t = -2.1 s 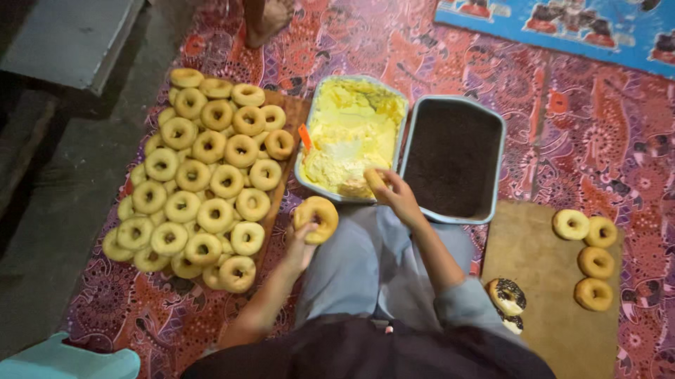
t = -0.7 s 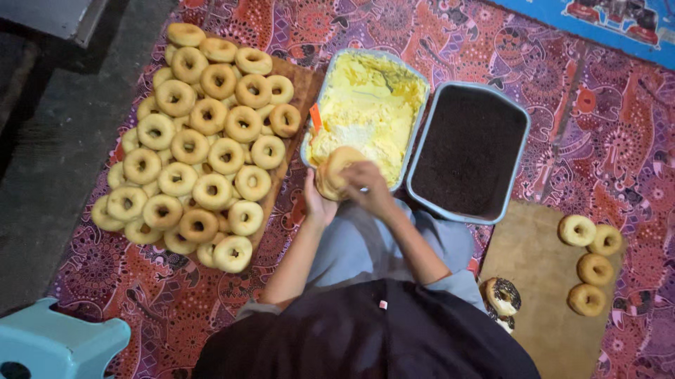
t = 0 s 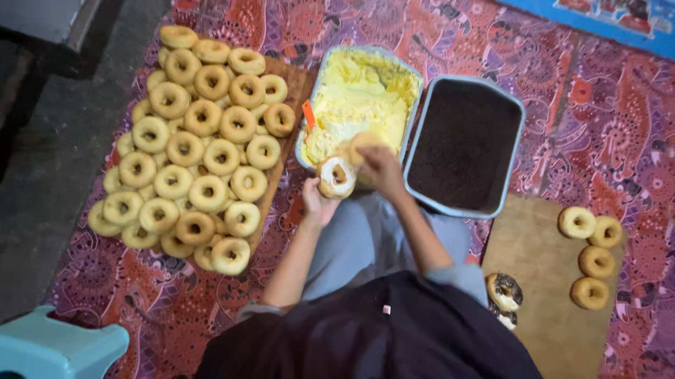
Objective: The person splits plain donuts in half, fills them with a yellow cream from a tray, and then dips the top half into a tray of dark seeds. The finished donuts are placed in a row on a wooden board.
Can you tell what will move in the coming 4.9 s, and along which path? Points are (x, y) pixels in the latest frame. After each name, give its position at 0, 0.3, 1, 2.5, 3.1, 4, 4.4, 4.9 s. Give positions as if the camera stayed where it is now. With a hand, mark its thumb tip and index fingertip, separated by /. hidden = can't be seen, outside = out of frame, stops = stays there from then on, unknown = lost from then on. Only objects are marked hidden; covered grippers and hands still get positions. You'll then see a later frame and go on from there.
golden ring donut: (365, 151) (370, 156) (397, 206) (425, 199) (444, 180) (520, 260) (515, 275) (515, 275)
golden ring donut: (336, 177) (343, 178) (374, 195) (383, 209) (361, 212) (401, 211) (419, 242) (463, 178)
left hand: (315, 175)/(335, 162) (326, 170)/(343, 160) (362, 190)/(385, 183) (371, 198)/(389, 189) (344, 200)/(363, 197) (390, 197)/(412, 197) (418, 220)/(432, 225) (360, 200)/(366, 202)
right hand: (360, 167)/(359, 149) (361, 176)/(368, 153) (399, 233)/(395, 210) (411, 220)/(424, 199) (444, 183)/(447, 169) (531, 270)/(544, 266) (505, 254)/(497, 239) (464, 175)/(468, 166)

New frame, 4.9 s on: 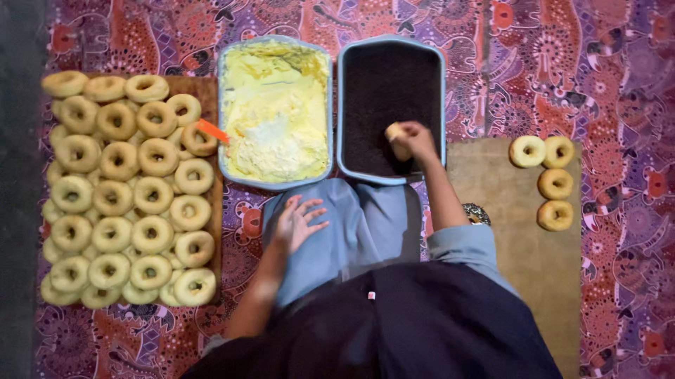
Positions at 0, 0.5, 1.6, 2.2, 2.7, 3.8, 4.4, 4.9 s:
golden ring donut: (399, 140) (405, 160) (475, 195) stops
pale ring donut: (527, 152) (527, 152) (527, 152) (574, 187) (340, 188) (265, 197) (269, 192) (266, 198)
browned ring donut: (555, 215) (555, 215) (555, 215) (559, 208) (377, 175) (279, 155) (283, 156) (274, 178)
left hand: (295, 199)/(303, 198) (286, 199)/(297, 194) (346, 175)/(361, 171) (353, 177)/(367, 173) (345, 190)/(339, 179) (243, 198)/(255, 180) (249, 197)/(261, 179) (243, 189)/(264, 172)
right hand: (396, 138)/(398, 128) (421, 149)/(410, 141) (546, 150)/(540, 160) (570, 183)/(596, 192) (372, 176)/(373, 159) (273, 169)/(267, 154) (283, 172)/(280, 155) (284, 198)/(269, 179)

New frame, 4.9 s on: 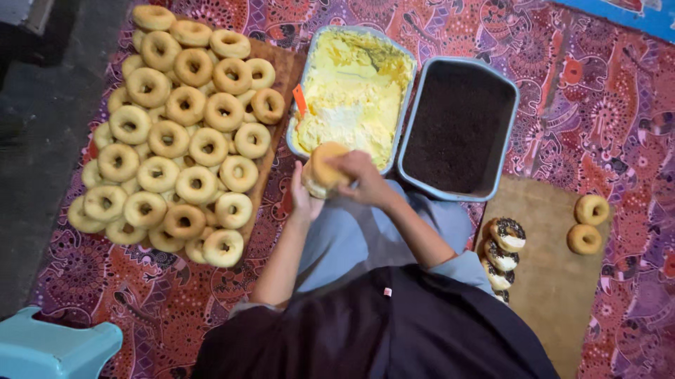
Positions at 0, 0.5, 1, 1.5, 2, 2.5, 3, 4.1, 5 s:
pale ring donut: (316, 181) (330, 168) (343, 171) (360, 175) (350, 204) (351, 205) (378, 209) (453, 140) (539, 212)
browned ring donut: (330, 164) (347, 164) (383, 134) (384, 183) (437, 127) (463, 156) (521, 215) (506, 218) (506, 218)
left hand: (298, 166)/(322, 156) (319, 169)/(326, 151) (319, 159)/(341, 149) (349, 164)/(370, 158) (333, 192)/(354, 190) (333, 193)/(353, 190) (365, 192)/(390, 194) (359, 198)/(368, 196) (365, 190)/(375, 186)
right hand: (341, 186)/(334, 163) (347, 171)/(353, 151) (367, 153)/(378, 130) (386, 218)/(385, 184) (435, 138)/(439, 123) (485, 163)/(476, 148) (535, 229)/(545, 222) (450, 145)/(452, 137) (552, 225)/(557, 213)

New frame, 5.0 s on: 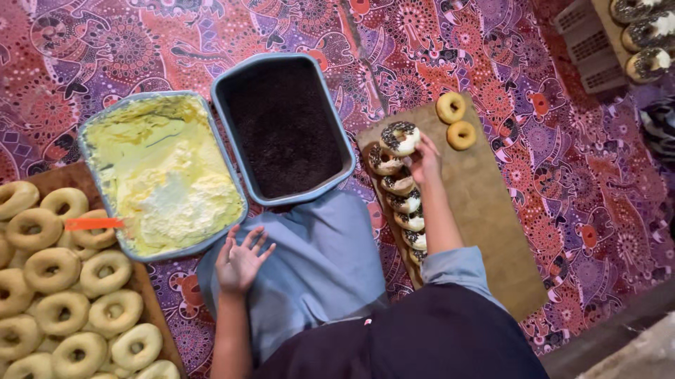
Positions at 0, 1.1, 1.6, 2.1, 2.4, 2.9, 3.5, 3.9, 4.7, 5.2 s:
pale ring donut: (401, 138) (382, 146) (373, 138) (372, 142) (364, 131) stops
golden ring donut: (451, 106) (451, 106) (451, 106) (451, 106) (451, 106) (451, 106) (442, 130) (320, 246) (250, 275) (194, 296)
browned ring donut: (461, 135) (461, 135) (461, 135) (461, 135) (461, 135) (431, 152) (383, 180) (339, 205) (264, 269) (211, 286)
left hand: (229, 240)/(239, 227) (221, 242)/(231, 227) (227, 239)/(236, 225) (227, 238)/(236, 224) (227, 236)/(235, 222) (233, 231)/(249, 219) (250, 236)/(265, 231) (290, 247)/(313, 225) (239, 273)/(246, 252) (184, 298)/(191, 273)
right hand: (415, 144)/(414, 130) (398, 142)/(394, 131) (383, 139)/(390, 130) (366, 173)/(389, 139) (381, 160)/(404, 127) (422, 129)/(443, 102) (429, 145)/(443, 138) (337, 231)/(327, 231) (274, 277)/(268, 265) (219, 303)/(207, 277)

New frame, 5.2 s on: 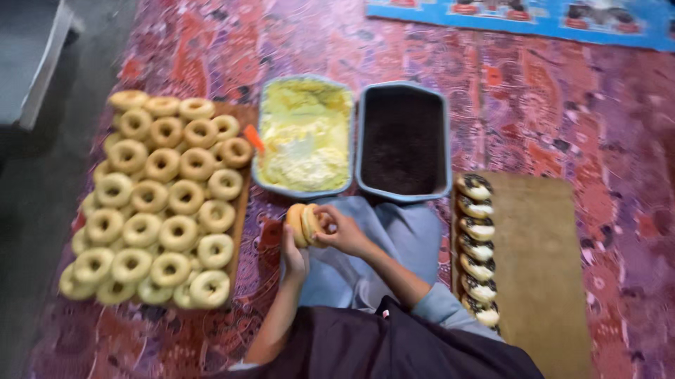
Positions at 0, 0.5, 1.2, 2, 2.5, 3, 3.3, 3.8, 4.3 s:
golden ring donut: (297, 225) (269, 199) (273, 186) (275, 188) (300, 186) (308, 182) (307, 183) (304, 181) (312, 187)
browned ring donut: (313, 224) (289, 152) (292, 159) (278, 172) (332, 165) (336, 166) (340, 171) (354, 181) (324, 184)
left hand: (286, 226)/(297, 213) (247, 202)/(263, 196) (257, 193)/(272, 177) (263, 184)/(280, 172) (283, 183)/(295, 171) (305, 186)/(311, 177) (284, 183)/(304, 169) (280, 184)/(298, 168) (296, 186)/(314, 175)
right hand: (314, 238)/(314, 216) (294, 163)/(289, 149) (296, 166)/(292, 151) (295, 190)/(290, 168) (330, 183)/(330, 158) (336, 183)/(313, 168) (346, 193)/(324, 163) (353, 200)/(359, 173) (331, 201)/(342, 178)

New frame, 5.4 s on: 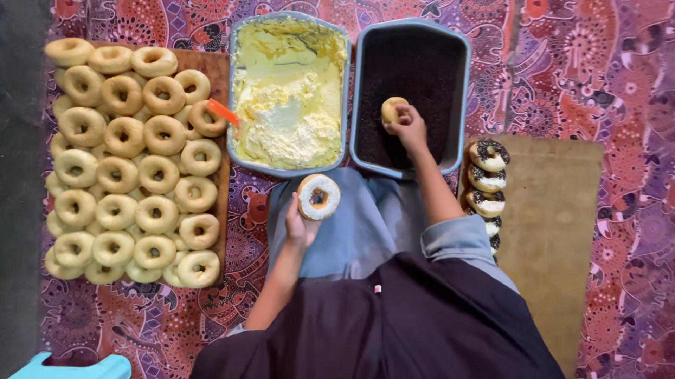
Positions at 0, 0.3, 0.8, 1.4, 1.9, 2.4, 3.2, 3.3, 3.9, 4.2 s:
golden ring donut: (319, 197) (315, 196) (328, 201) (389, 221) (378, 225) (397, 246) (386, 130) (397, 141) (557, 350) outside
browned ring donut: (394, 113) (400, 115) (534, 270) outside outside stops
left hand: (293, 192)/(313, 182) (291, 193)/(313, 183) (306, 196)/(328, 183) (369, 209)/(391, 212) (359, 215)/(383, 212) (381, 224)/(403, 228) (314, 192)/(327, 190) (314, 195)/(328, 193) (318, 195)/(335, 196) (282, 191)/(296, 198)
right hand: (389, 127)/(396, 110) (404, 124)/(409, 113) (547, 288)/(546, 277) outside outside (467, 256)/(445, 240) (385, 130)/(387, 124) (401, 133)/(398, 129) (575, 363)/(588, 360) outside

